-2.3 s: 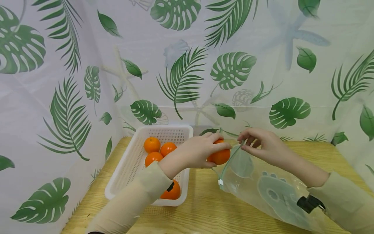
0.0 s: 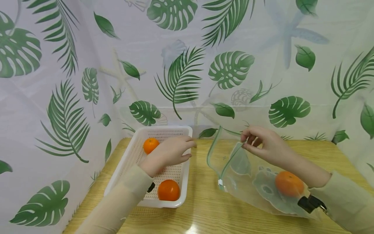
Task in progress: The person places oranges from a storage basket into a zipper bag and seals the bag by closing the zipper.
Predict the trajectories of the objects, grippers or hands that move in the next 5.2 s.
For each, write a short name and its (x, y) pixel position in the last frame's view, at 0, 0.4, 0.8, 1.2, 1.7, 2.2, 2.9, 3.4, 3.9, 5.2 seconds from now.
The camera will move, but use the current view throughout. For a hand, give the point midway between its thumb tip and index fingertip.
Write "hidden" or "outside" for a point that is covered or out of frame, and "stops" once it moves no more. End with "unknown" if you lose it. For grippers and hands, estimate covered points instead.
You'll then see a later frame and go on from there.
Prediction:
left hand: (199, 149) (193, 148) (189, 148) (187, 147) (183, 145) (182, 147) (184, 150) (182, 152) stops

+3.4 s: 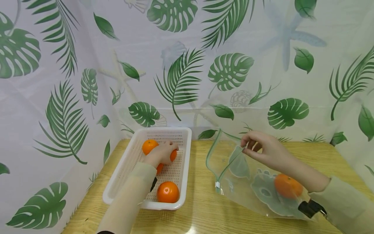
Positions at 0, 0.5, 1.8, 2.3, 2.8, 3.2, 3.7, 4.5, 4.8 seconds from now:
orange: (170, 154) (169, 154) (169, 154) (169, 154) (167, 154) (169, 153) (172, 152) (178, 150) (181, 149)
left hand: (182, 154) (180, 153) (181, 154) (180, 154) (179, 154) (181, 152) (183, 151) (187, 152) (190, 151)

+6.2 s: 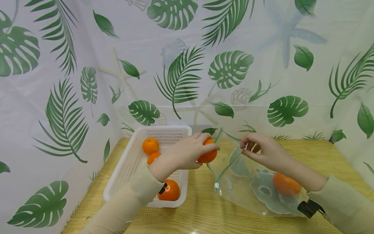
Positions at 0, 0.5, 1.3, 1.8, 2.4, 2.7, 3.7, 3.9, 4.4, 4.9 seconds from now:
orange: (207, 151) (218, 156) (223, 159) (268, 184) stops
left hand: (214, 153) (224, 157) (228, 159) (228, 159) (221, 155) (217, 153) (200, 152) (197, 152) (188, 150) (176, 152)

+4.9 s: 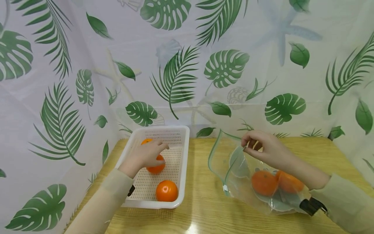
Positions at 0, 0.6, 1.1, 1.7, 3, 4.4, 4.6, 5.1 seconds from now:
orange: (155, 164) (155, 164) (155, 164) (157, 164) (157, 164) (163, 158) (167, 156) (171, 153)
left hand: (174, 152) (169, 158) (169, 160) (171, 163) (170, 164) (177, 157) (180, 155) (184, 152)

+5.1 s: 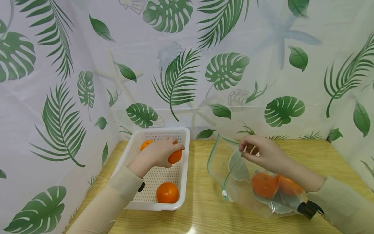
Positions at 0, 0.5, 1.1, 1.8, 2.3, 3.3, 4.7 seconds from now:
orange: (174, 154) (180, 152) (189, 152) (199, 152) (209, 155) (221, 164) (242, 184)
left hand: (185, 154) (191, 153) (198, 152) (207, 153) (217, 155) (228, 165) (225, 166)

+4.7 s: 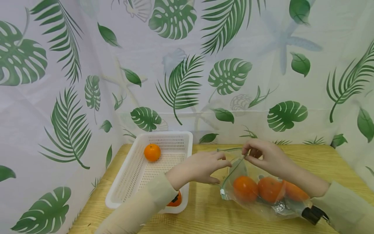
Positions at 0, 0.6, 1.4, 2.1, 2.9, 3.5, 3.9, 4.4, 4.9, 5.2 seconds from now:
orange: (296, 191) (296, 191) (292, 186) (288, 183) stops
orange: (271, 190) (271, 190) (266, 184) stops
orange: (245, 189) (245, 189) (245, 176) stops
clear zipper bag: (264, 185) (262, 182) (262, 169) stops
left hand: (228, 170) (220, 165) (201, 159) (184, 163) (171, 155) (168, 151) stops
right hand: (244, 153) (245, 149) (255, 129) (259, 128) (259, 130) (258, 132) stops

